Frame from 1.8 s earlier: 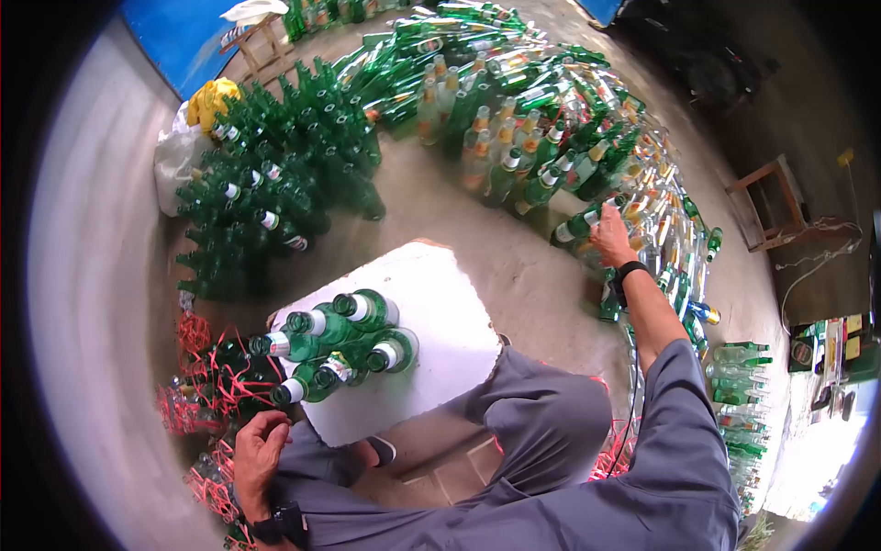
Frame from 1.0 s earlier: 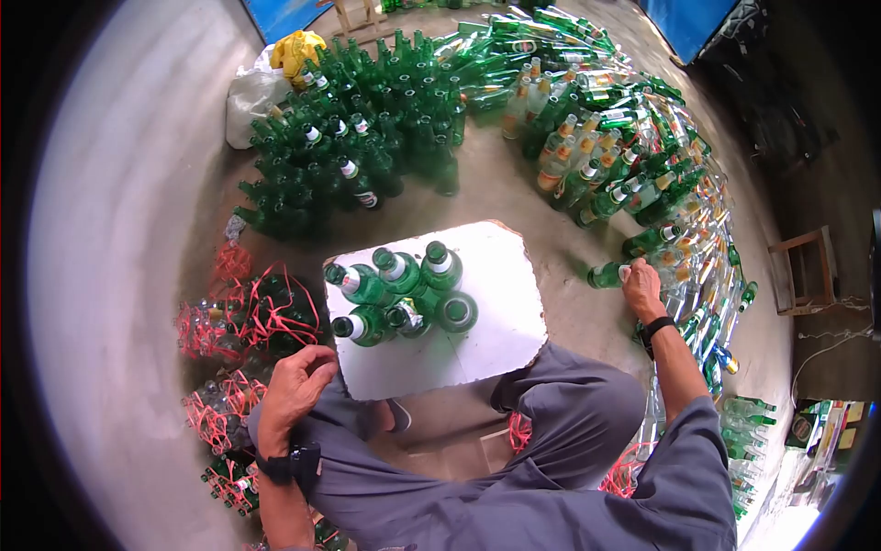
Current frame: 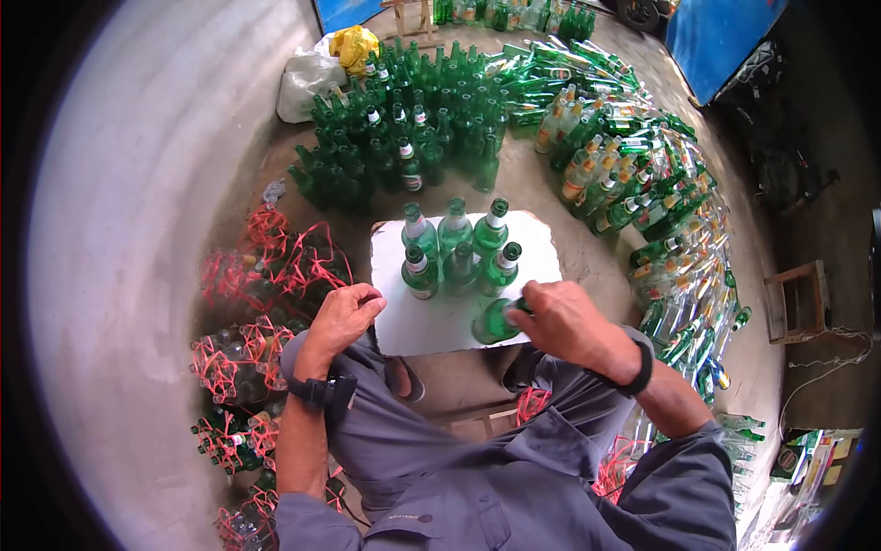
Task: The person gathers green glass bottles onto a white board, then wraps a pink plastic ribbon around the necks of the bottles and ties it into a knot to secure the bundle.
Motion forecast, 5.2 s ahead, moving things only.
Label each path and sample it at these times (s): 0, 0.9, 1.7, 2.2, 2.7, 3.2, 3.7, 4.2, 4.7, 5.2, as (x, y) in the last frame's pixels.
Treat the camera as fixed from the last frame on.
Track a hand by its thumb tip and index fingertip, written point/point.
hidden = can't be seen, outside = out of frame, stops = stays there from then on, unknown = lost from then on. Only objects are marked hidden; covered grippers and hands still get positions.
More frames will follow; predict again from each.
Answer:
green bottle with white neck label: (500, 321) (424, 302) (424, 308) stops
green bottle with white neck label: (619, 215) (619, 215) (619, 215) (619, 215) (619, 215) (616, 214) (613, 232) (611, 249) (542, 306) (474, 308)
left hand: (382, 303)/(379, 302) (374, 289)/(360, 304) (379, 288)/(370, 306) (382, 291)/(372, 306) (376, 287)/(369, 300) (383, 283)/(378, 292) (391, 284)/(382, 293) (395, 286)/(385, 294) (391, 288)/(381, 297) (387, 292)/(377, 298)
right hand: (515, 313)/(535, 308) (417, 311)/(439, 304) (439, 331)/(458, 315) (616, 241)/(627, 244) (628, 219)/(640, 206) (628, 210)/(639, 198) (618, 225)/(626, 228) (627, 234)/(643, 237) (564, 298)/(582, 293) (478, 311)/(501, 305)

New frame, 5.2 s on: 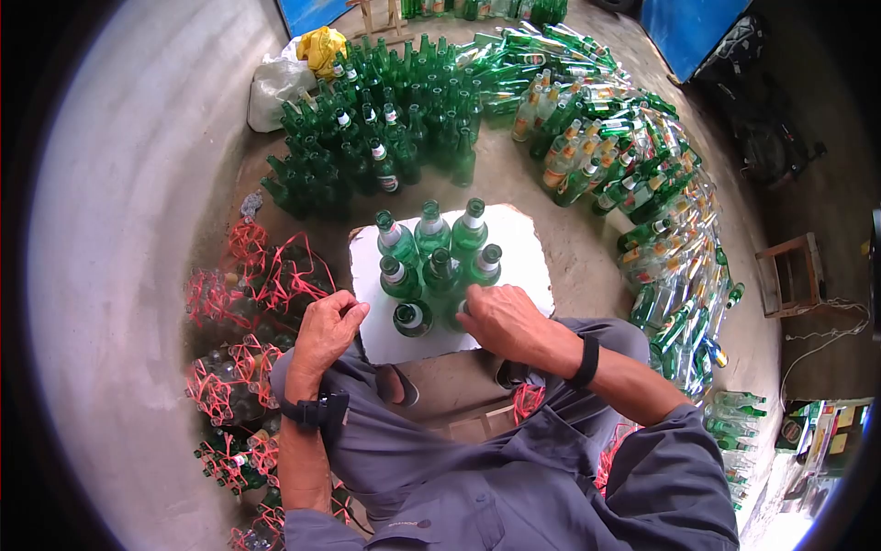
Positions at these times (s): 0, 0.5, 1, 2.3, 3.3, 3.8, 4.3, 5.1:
green bottle with white neck label: (643, 236) (643, 236) (643, 236) (643, 236) (642, 232) (636, 229) (609, 233) (533, 301)
left hand: (365, 306)/(356, 313) (366, 304)/(357, 313) (366, 304)/(360, 316) (332, 342)/(325, 334) (342, 319)/(329, 317) (338, 320)/(329, 318) (327, 329)/(322, 329) (324, 339)/(316, 338)
right hand: (460, 320)/(483, 311) (439, 307)/(463, 304) (464, 335)/(485, 321) (606, 358)/(603, 366) (654, 223)/(663, 216) (643, 220)/(649, 217) (625, 225)/(627, 223) (553, 295)/(561, 291)

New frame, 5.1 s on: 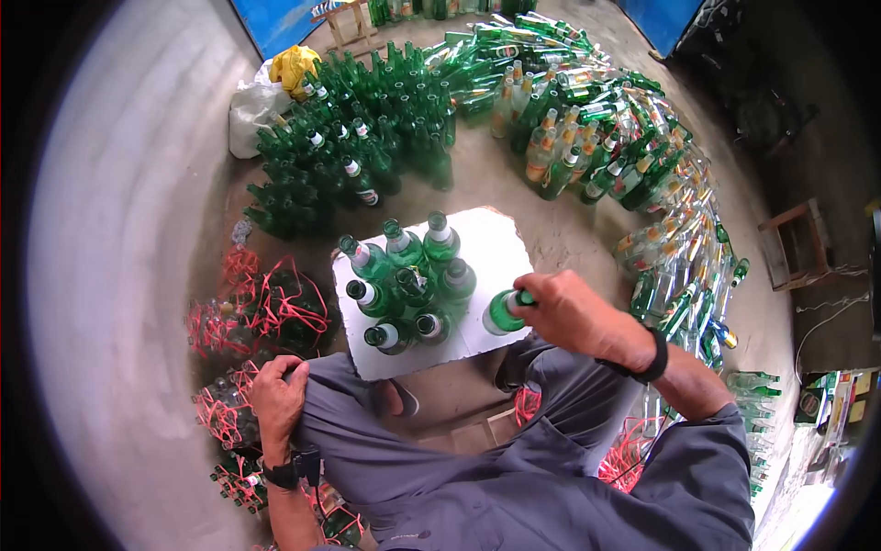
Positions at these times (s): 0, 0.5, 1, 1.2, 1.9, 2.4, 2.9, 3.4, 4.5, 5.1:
green bottle with white neck label: (507, 311) (470, 318) (461, 319) (464, 316) (478, 320) stops
plain green glass bottle: (439, 167) (439, 167) (439, 167) (439, 167) (439, 167) (439, 167) (439, 167) (437, 169) (567, 282) (575, 295)
right hand: (520, 307)/(530, 301) (467, 327)/(477, 317) (472, 334)/(480, 308) (480, 338)/(488, 314) (578, 303)/(583, 277) (512, 208)/(529, 198) (443, 149)/(436, 134) (439, 150)/(436, 144) (582, 265)/(597, 273) (583, 296)/(594, 294)

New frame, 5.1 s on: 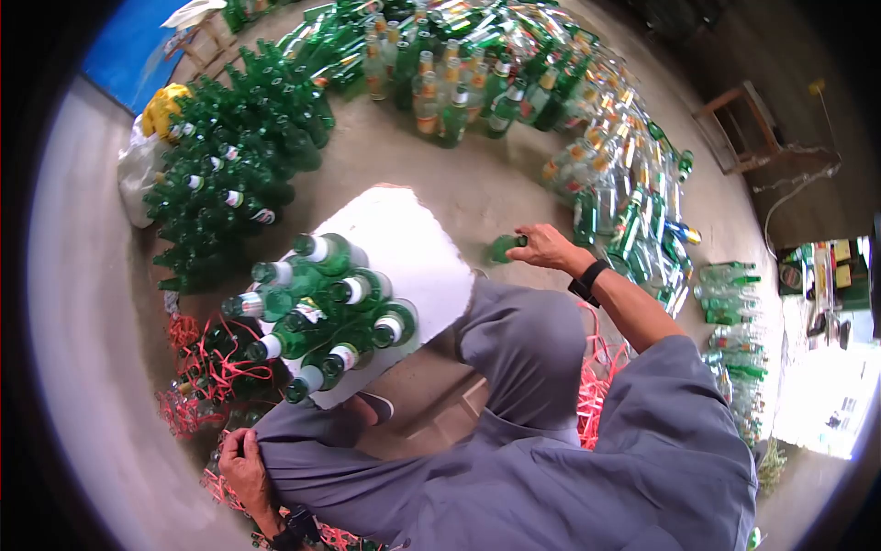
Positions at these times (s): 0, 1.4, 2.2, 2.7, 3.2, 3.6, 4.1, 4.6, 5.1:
pink plastic ribbon: hidden (566, 371) (623, 330) (652, 339) (499, 484) (478, 446) (406, 431) (309, 482) (350, 527)
left hand: (249, 433)/(251, 435) (247, 426)/(249, 428) (250, 431)/(249, 432) (368, 469)/(370, 449) (513, 492)/(515, 484) (377, 500)/(384, 494) (238, 507)/(235, 501) (266, 532)/(264, 518) (322, 549)/(324, 533)
right hand: (512, 252)/(525, 243) (561, 378)/(563, 371) (637, 326)/(625, 325) (682, 301)/(652, 295) (553, 412)/(508, 413) (650, 279)/(617, 282) (682, 209)/(668, 200) (601, 286)/(577, 263) (382, 511)/(355, 487)

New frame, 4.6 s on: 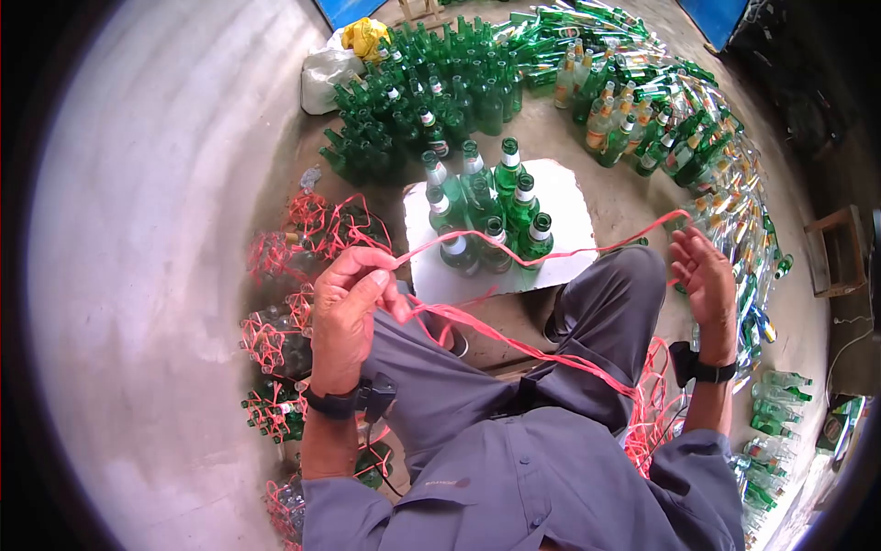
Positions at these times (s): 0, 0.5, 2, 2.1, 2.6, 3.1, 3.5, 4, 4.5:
pink plastic ribbon: (475, 237) (469, 302) (478, 298) (481, 293) (476, 295) (485, 302) (487, 297) (490, 280) (510, 229)
left hand: (382, 271)/(390, 262) (465, 267)/(486, 247) (448, 308)/(439, 306) (447, 307)/(437, 306) (425, 303)/(423, 292) (491, 323)/(486, 316) (489, 314)/(499, 311) (446, 301)/(456, 292) (406, 307)/(424, 303)
right hand: (699, 237)/(686, 228) (486, 327)/(475, 298) (517, 288)/(513, 297) (528, 281)/(520, 290) (529, 290)/(521, 298) (500, 311)/(497, 313) (493, 319)/(494, 319) (528, 285)/(520, 283) (571, 243)/(553, 237)

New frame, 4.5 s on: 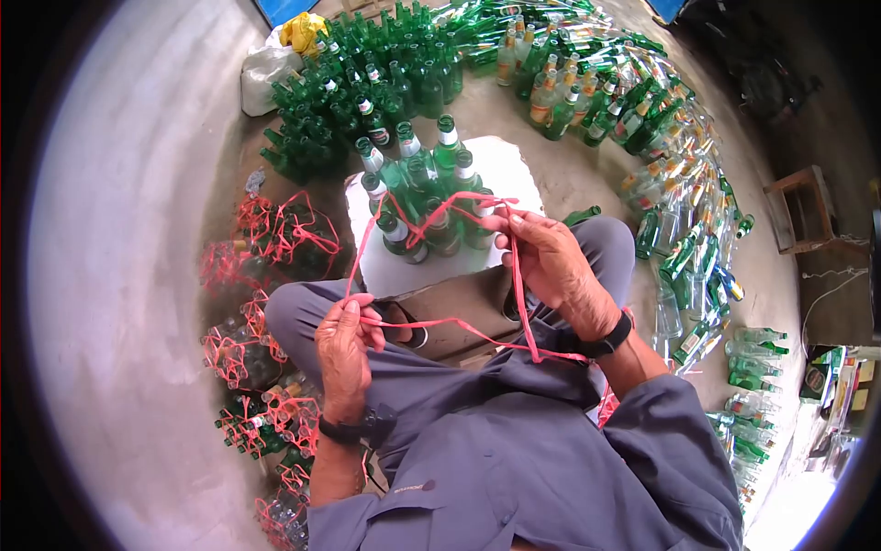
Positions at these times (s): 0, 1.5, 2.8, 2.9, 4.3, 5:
pink plastic ribbon: (447, 207) (415, 296) (494, 283) (493, 291) (545, 254) (550, 249)
left hand: (349, 301)/(368, 295) (236, 285)/(241, 276) (208, 289)/(208, 274) (221, 283)/(225, 269) (423, 234)/(425, 227) (368, 274)/(368, 265)
right hand: (514, 215)/(495, 211) (569, 317)/(563, 314) (754, 253)/(739, 248) (743, 275)/(731, 271) (733, 318)/(684, 336) (763, 236)/(756, 230)

